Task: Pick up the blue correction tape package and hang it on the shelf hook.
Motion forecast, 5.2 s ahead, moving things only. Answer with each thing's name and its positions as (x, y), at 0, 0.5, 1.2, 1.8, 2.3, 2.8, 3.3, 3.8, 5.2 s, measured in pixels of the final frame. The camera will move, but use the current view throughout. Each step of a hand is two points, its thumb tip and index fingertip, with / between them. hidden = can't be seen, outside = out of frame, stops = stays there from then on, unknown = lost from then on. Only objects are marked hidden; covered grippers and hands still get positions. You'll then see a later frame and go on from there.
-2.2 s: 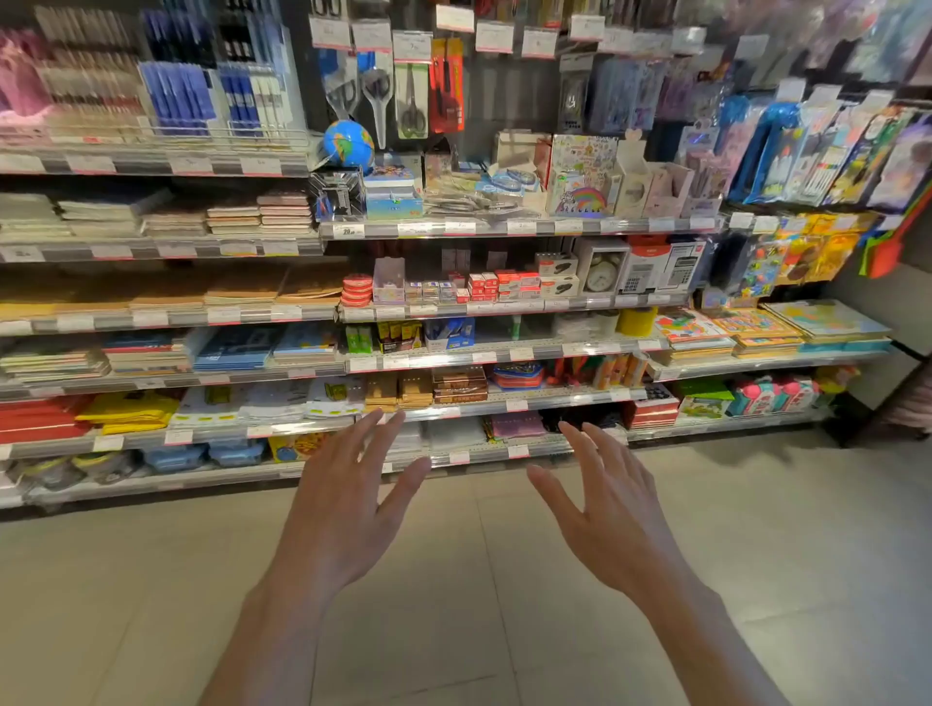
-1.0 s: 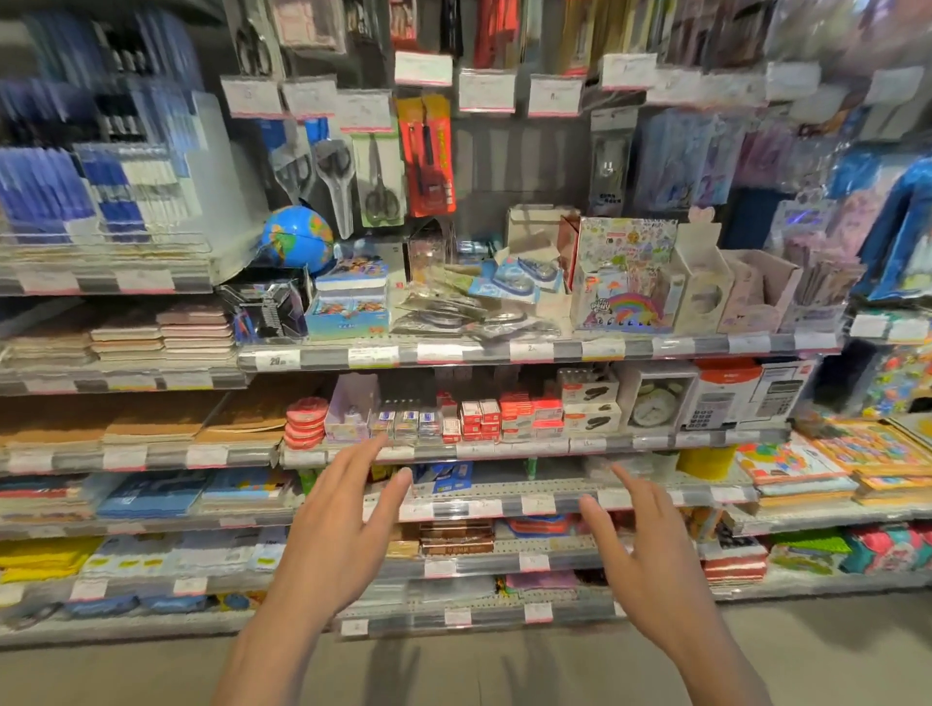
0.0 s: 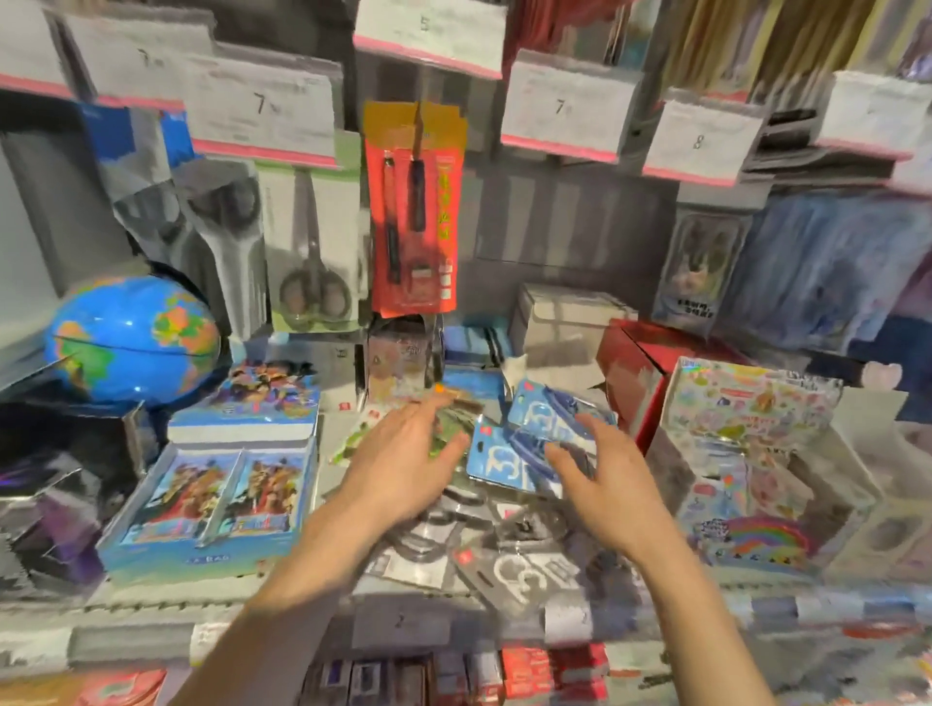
blue correction tape package: (520, 461) (521, 457) (523, 356) (828, 312) (844, 308) (879, 266) (867, 232) (791, 240) (748, 218)
white price tag marked 6.00: (874, 114) (874, 114) (874, 114) (874, 114) (874, 114) (881, 108) (885, 98) (872, 115) (872, 115)
left hand: (467, 430)/(454, 394) (489, 444)/(480, 416) (464, 346)/(477, 317) (744, 289)/(769, 260) (808, 234)/(817, 208) (851, 121)/(862, 94) (871, 104)/(860, 80) (752, 261)/(733, 244) (539, 367)/(525, 341)
right hand: (552, 446)/(576, 416) (537, 458)/(543, 419) (531, 380)/(551, 326) (810, 343)/(847, 299) (870, 327)/(847, 303) (896, 281)/(883, 257) (889, 248)/(870, 226) (811, 252)/(803, 235) (662, 348)/(659, 338)

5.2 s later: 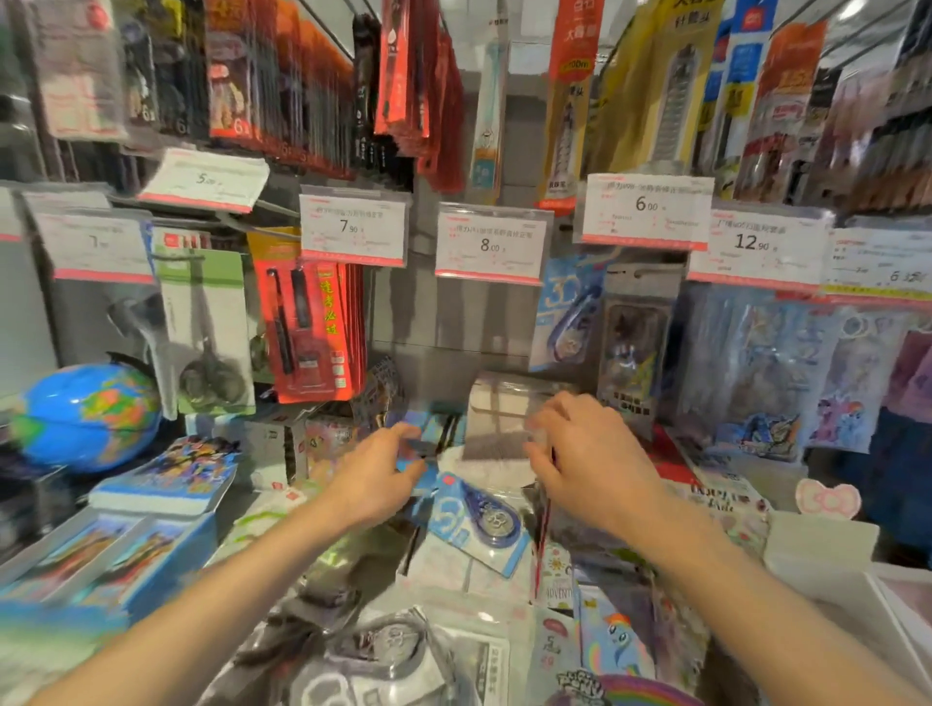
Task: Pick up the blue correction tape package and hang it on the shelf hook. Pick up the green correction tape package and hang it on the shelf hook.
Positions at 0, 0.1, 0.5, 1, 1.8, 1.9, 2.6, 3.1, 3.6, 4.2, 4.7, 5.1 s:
blue correction tape package: (479, 521) (479, 521) (456, 519) (418, 451) (636, 381) (655, 376) (637, 334) (623, 342) (597, 334) (568, 321) stops
left hand: (422, 461)/(420, 433) (417, 485)/(412, 464) (421, 504)/(420, 499) (365, 435)/(377, 427) (547, 307)/(554, 281) (559, 278)/(568, 233) (570, 210)/(589, 188) (535, 323)/(542, 314) (554, 348)/(551, 315) (528, 329)/(533, 300) (461, 373)/(459, 344) (285, 461)/(297, 427)
right hand: (529, 448)/(540, 436) (497, 471)/(503, 454) (482, 531)/(488, 513) (435, 481)/(448, 428) (621, 435)/(676, 347) (642, 426)/(700, 341) (627, 379)/(694, 294) (611, 372)/(677, 302) (626, 353)/(643, 312) (586, 349)/(608, 325) (558, 385)/(585, 373) (468, 458)/(496, 420)

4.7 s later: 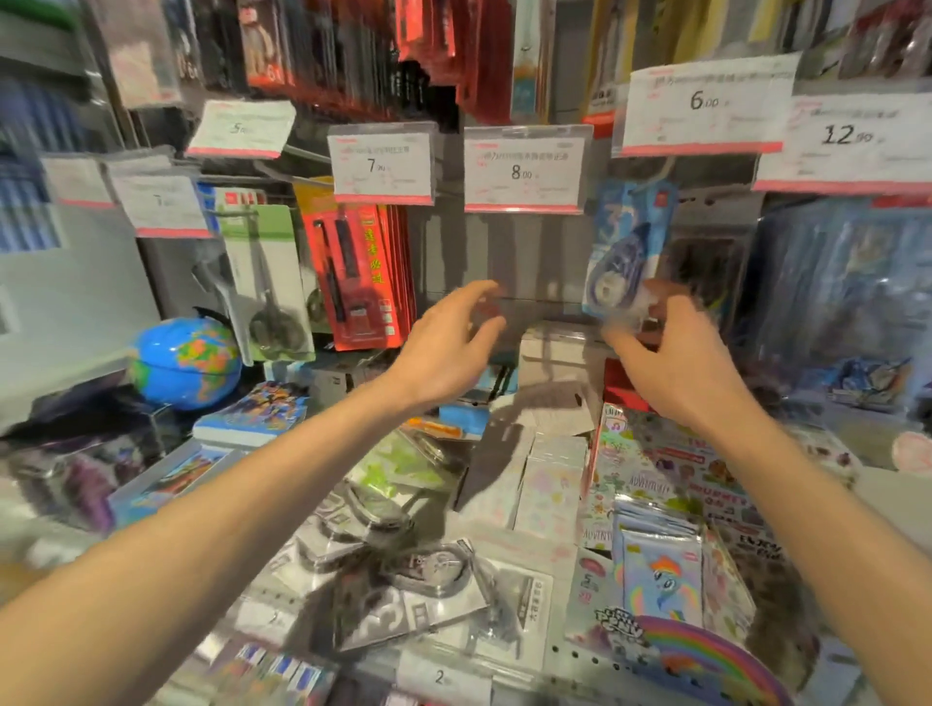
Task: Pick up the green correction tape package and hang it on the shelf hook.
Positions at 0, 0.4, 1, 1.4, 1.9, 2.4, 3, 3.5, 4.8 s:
green correction tape package: (400, 460) (400, 460) (362, 458) (370, 434) (333, 424) (342, 418) (442, 297) (423, 270) (426, 273)
white price tag marked 7.90: (382, 166) (382, 166) (382, 166) (382, 166) (382, 166) (382, 166) (382, 166) (387, 138) (383, 165)
left hand: (500, 316)/(499, 287) (337, 401)/(347, 370) (311, 447)/(331, 430) (335, 400)/(342, 430) (303, 405)/(316, 410) (310, 390)/(327, 396) (278, 250)/(279, 223) (296, 171)/(297, 132) (291, 194)/(305, 166)
right hand: (605, 326)/(637, 314) (506, 401)/(538, 364) (374, 475)/(382, 467) (407, 462)/(388, 444) (308, 439)/(343, 405) (309, 441)/(334, 378) (388, 320)/(468, 257) (364, 285)/(456, 214) (382, 276)/(464, 213)

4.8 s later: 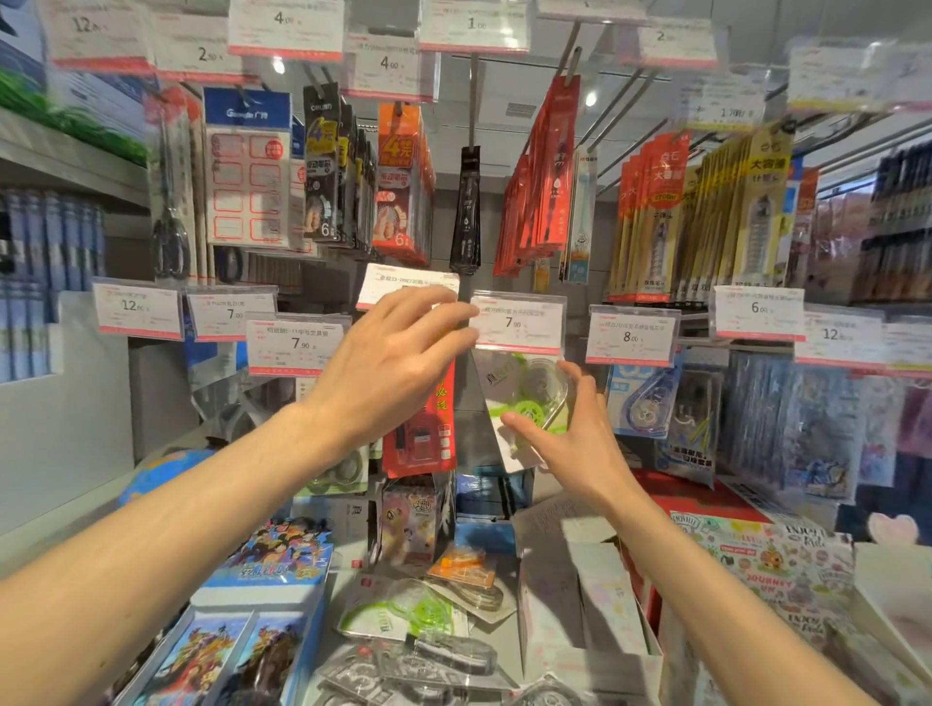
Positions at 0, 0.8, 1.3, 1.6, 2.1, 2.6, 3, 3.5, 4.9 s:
green correction tape package: (526, 406) (506, 397) (489, 387) stops
green correction tape package: (396, 611) (396, 611) (396, 611) (401, 605) (400, 596) (371, 571) (307, 561) (440, 604) (549, 407)
white price tag marked 7.90: (518, 323) (518, 323) (518, 323) (518, 323) (518, 323) (518, 323) (518, 323) (518, 323) (522, 303)
left hand: (444, 344)/(463, 324) (481, 416)/(476, 365) (413, 497)/(420, 479) (364, 578)/(354, 566) (362, 573)/(366, 552) (329, 558)/(343, 542) (253, 550)/(270, 524) (385, 563)/(404, 532) (479, 305)/(485, 292)
right hand: (506, 412)/(560, 358) (526, 419)/(535, 367) (501, 492)/(505, 475) (421, 605)/(443, 601) (424, 600)/(437, 602) (389, 571)/(398, 552) (316, 571)/(339, 520) (447, 603)/(461, 582) (572, 418)/(573, 399)

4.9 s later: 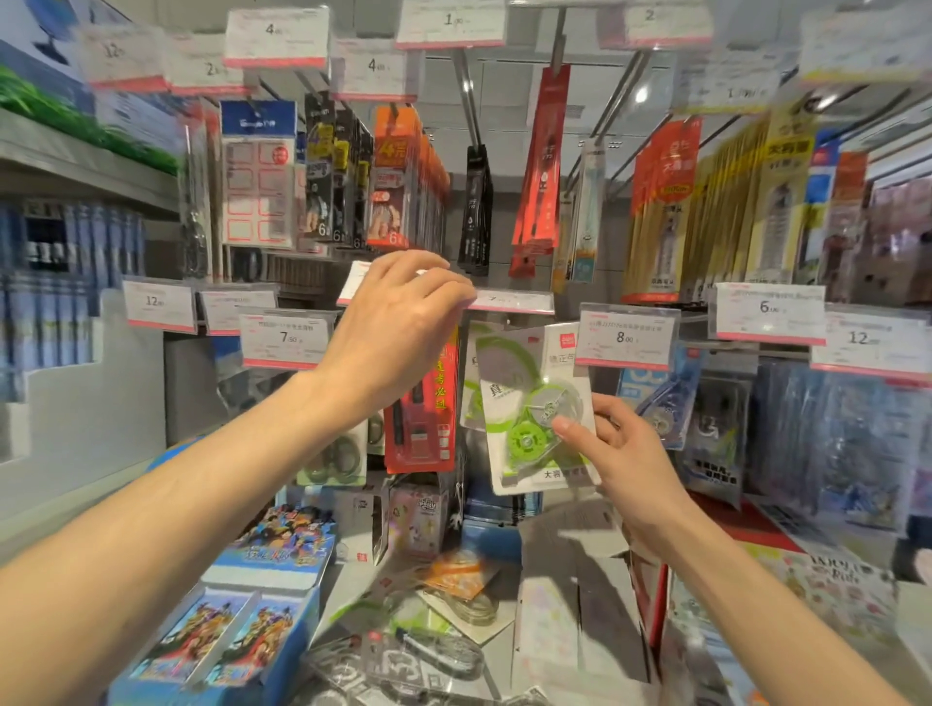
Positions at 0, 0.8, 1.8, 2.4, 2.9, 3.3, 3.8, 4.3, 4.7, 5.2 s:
green correction tape package: (536, 409) (512, 401) (496, 394) (479, 396) stops
green correction tape package: (364, 614) (364, 614) (364, 614) (364, 614) (381, 583) (371, 567) (314, 562) (330, 573) (463, 565) (537, 423)
white price tag marked 7.90: (511, 301) (505, 321) stops
left hand: (457, 302)/(466, 289) (425, 334)/(451, 307) (480, 422)/(470, 383) (381, 588)/(377, 584) (380, 587)/(368, 576) (372, 563)/(376, 561) (308, 520)/(306, 523) (323, 533)/(330, 522) (453, 492)/(464, 484) (436, 352)/(454, 322)
right hand: (556, 421)/(561, 402) (531, 395)/(546, 385) (525, 409)/(551, 364) (414, 641)/(422, 615) (432, 640)/(443, 624) (443, 632)/(449, 610) (437, 642)/(444, 617) (405, 557)/(424, 503) (492, 559)/(497, 540) (549, 419)/(558, 414)

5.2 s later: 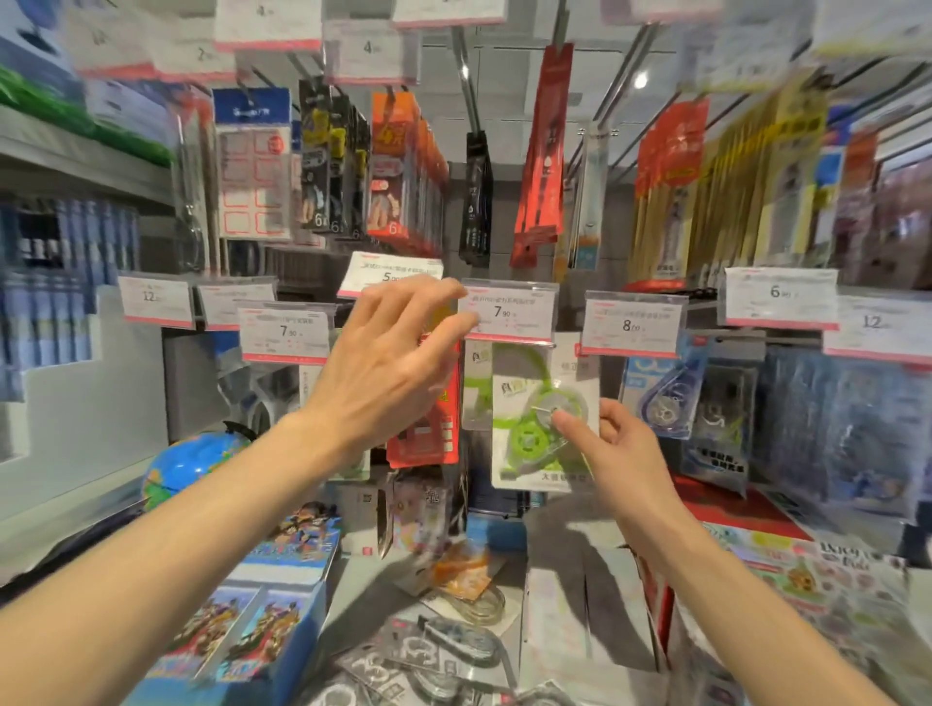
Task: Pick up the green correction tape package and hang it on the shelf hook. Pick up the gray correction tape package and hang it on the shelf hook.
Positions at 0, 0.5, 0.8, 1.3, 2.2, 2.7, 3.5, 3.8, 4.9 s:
green correction tape package: (545, 413) (548, 404) (520, 387) (510, 388) (504, 387) stops
gray correction tape package: (449, 648) (449, 648) (449, 648) (449, 648) (449, 648) (449, 648) (425, 633) (384, 579) (806, 486)
white price tag marked 7.90: (508, 311) (515, 290) (513, 288) (506, 311) stops
left hand: (439, 343)/(457, 313) (460, 292)/(467, 279) (456, 295)/(466, 280) (445, 317)/(459, 294) (486, 402)/(470, 347) (479, 417)/(464, 363) (400, 614)/(386, 593) (358, 546)/(363, 548) (629, 435)/(630, 408)
right hand: (555, 410)/(563, 405) (564, 407)/(570, 392) (535, 385)/(548, 379) (527, 378)/(533, 369) (511, 415)/(544, 354) (510, 419)/(549, 356) (459, 650)/(454, 609) (420, 600)/(427, 550) (737, 533)/(746, 448)

